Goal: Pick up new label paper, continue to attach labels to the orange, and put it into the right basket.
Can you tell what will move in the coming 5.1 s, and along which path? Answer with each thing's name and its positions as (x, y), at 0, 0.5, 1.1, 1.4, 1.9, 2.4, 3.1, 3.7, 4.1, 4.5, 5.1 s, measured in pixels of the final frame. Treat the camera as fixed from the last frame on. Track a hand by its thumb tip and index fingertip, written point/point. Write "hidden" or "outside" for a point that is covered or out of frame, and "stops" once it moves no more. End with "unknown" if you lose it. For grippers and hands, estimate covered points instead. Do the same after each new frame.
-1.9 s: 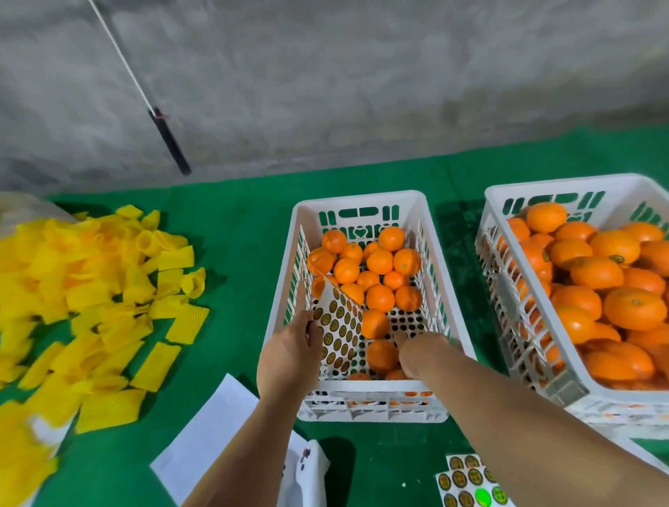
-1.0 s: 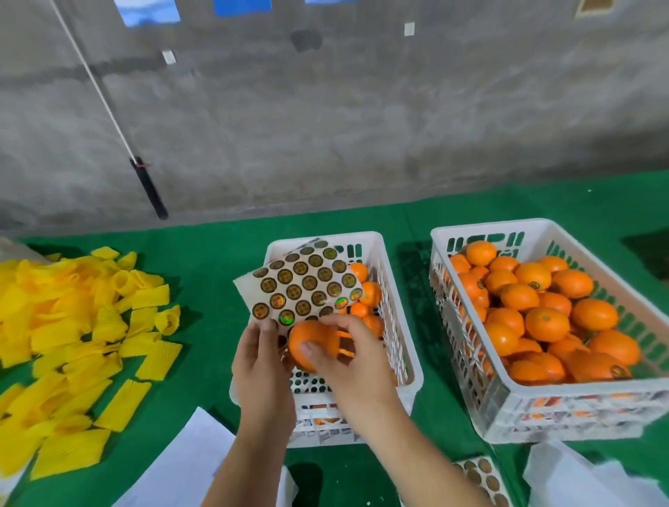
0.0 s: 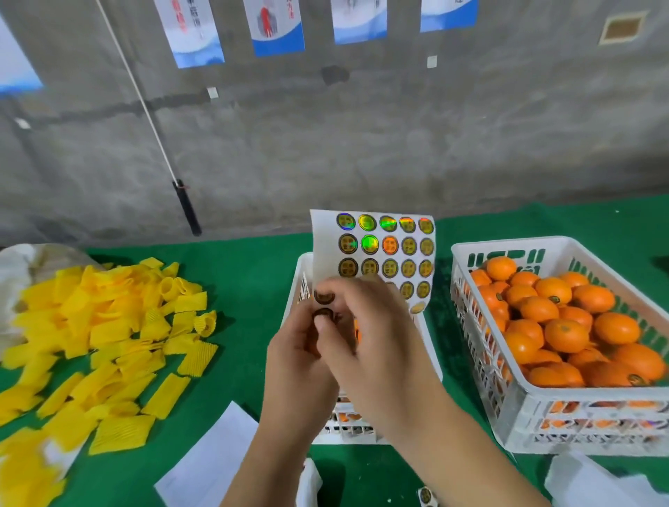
sheet of round gold labels: (374, 256) (324, 280) (329, 279) (324, 276) (351, 258) (327, 321) (329, 316) (336, 328) (329, 315) (342, 316) (351, 314)
orange: (326, 343) (314, 339) (314, 335) (312, 332) (343, 322) (413, 317) (517, 268) stops
orange: hidden hidden hidden hidden hidden (403, 366) (403, 366) (395, 372) (391, 376) (349, 325) (355, 341)
left hand: (352, 332)/(361, 321) (344, 327)/(344, 323) (301, 297)/(311, 294) (294, 296)/(304, 302) (316, 287)/(326, 279) (311, 322)/(320, 332) (324, 324)/(331, 325) (325, 324)/(323, 314) (328, 330)/(332, 322) (333, 321)/(345, 327) (368, 346)/(363, 337)
right hand: (324, 322)/(319, 293) (338, 292)/(322, 287) (337, 320)/(330, 310) (323, 334)/(318, 319) (344, 299)/(339, 291) (407, 289)/(406, 292) (395, 320)/(399, 291) (386, 383)/(390, 365) (405, 384)/(391, 360) (331, 346)/(351, 327) (362, 343)/(358, 331)

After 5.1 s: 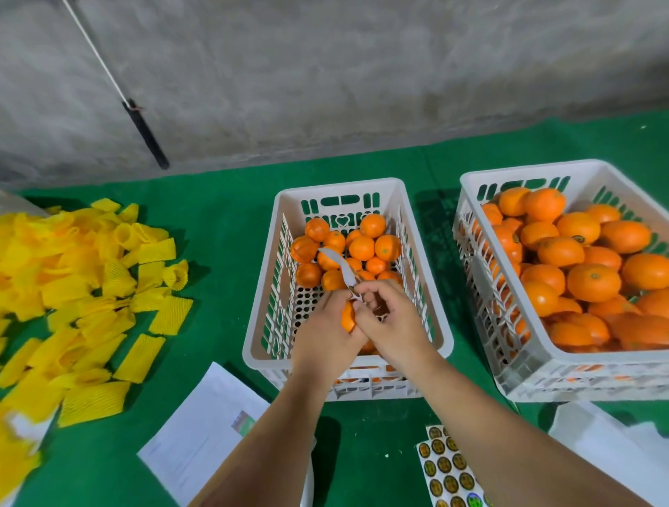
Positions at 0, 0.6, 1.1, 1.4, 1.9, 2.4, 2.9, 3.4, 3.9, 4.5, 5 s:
sheet of round gold labels: (343, 272) (348, 273) (312, 280) (307, 271) (343, 282) (333, 295) (333, 302) (306, 277) (328, 286) (355, 274) (340, 284)
orange: (350, 317) (340, 310) (335, 303) (338, 314) (342, 313) (530, 226) (563, 197) stops
orange: (383, 354) (383, 354) (383, 354) (383, 354) (383, 354) (383, 354) (383, 354) (376, 353) (370, 352) (351, 314) (361, 314)
left hand: (365, 311)/(358, 296) (344, 289)/(340, 283) (319, 286)/(332, 294) (322, 285)/(334, 283) (316, 289)/(327, 297) (325, 294)/(321, 284) (318, 288)/(322, 293) (307, 284)/(305, 278) (312, 284)/(316, 291) (355, 292)/(344, 282) (382, 320)/(363, 288)
right hand: (357, 306)/(352, 292) (376, 283)/(369, 281) (337, 311)/(341, 305) (341, 288)/(338, 307) (350, 285)/(345, 315) (522, 210)/(546, 210) (511, 246)/(504, 237) (366, 337)/(359, 325) (377, 351)/(360, 310) (349, 309)/(357, 302) (363, 286)/(358, 293)

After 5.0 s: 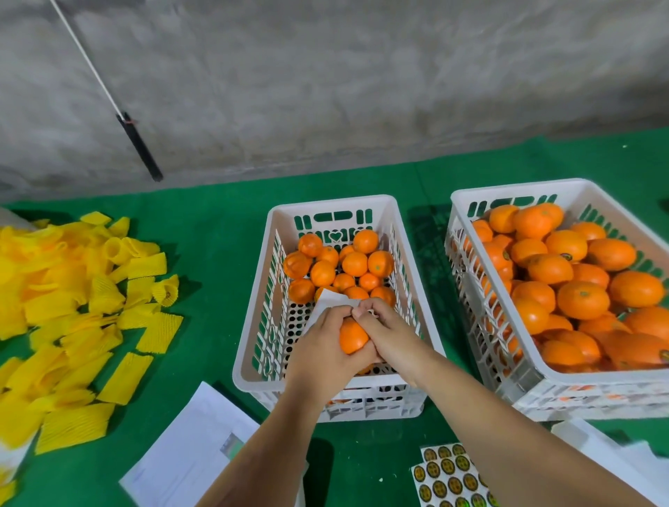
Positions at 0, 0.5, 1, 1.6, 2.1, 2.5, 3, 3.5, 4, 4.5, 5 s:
sheet of round gold labels: (332, 303) (341, 309) (335, 314) (351, 321) (342, 306) (339, 305) (325, 360) (326, 364) (398, 340) (386, 341) (399, 406)
orange: (353, 335) (355, 340) (352, 341) (358, 347) (348, 334) (346, 339) (334, 333) (333, 340) (416, 336) hidden hidden
left hand: (375, 340)/(355, 307) (376, 348)/(362, 311) (371, 345)/(360, 314) (371, 348)/(373, 313) (358, 327)/(346, 301) (326, 308)/(338, 316) (314, 307)/(331, 306) (320, 309)/(329, 316) (366, 277)/(381, 289) (347, 312)/(364, 317) (359, 330)/(368, 352)
right hand: (356, 305)/(350, 312) (363, 312)/(349, 312) (363, 320)/(363, 296) (361, 319)/(357, 307) (382, 304)/(376, 300) (349, 338)/(345, 321) (328, 355)/(329, 299) (325, 361)/(325, 301) (394, 358)/(413, 294) (499, 304)/(510, 269) (404, 406)/(386, 368)

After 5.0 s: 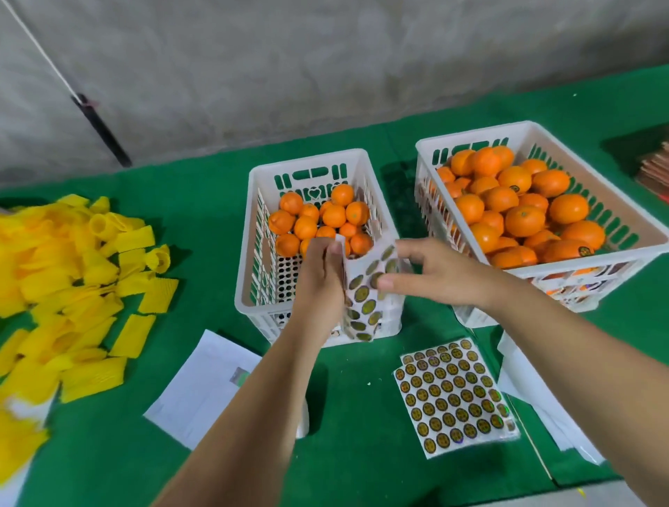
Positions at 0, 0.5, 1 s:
sheet of round gold labels: (371, 290) (430, 393) (441, 391)
left hand: (336, 239)/(345, 257) (395, 365)/(391, 368) (415, 394)/(391, 369)
right hand: (373, 281)/(359, 263) (453, 358)/(449, 357) (456, 388)/(450, 354)

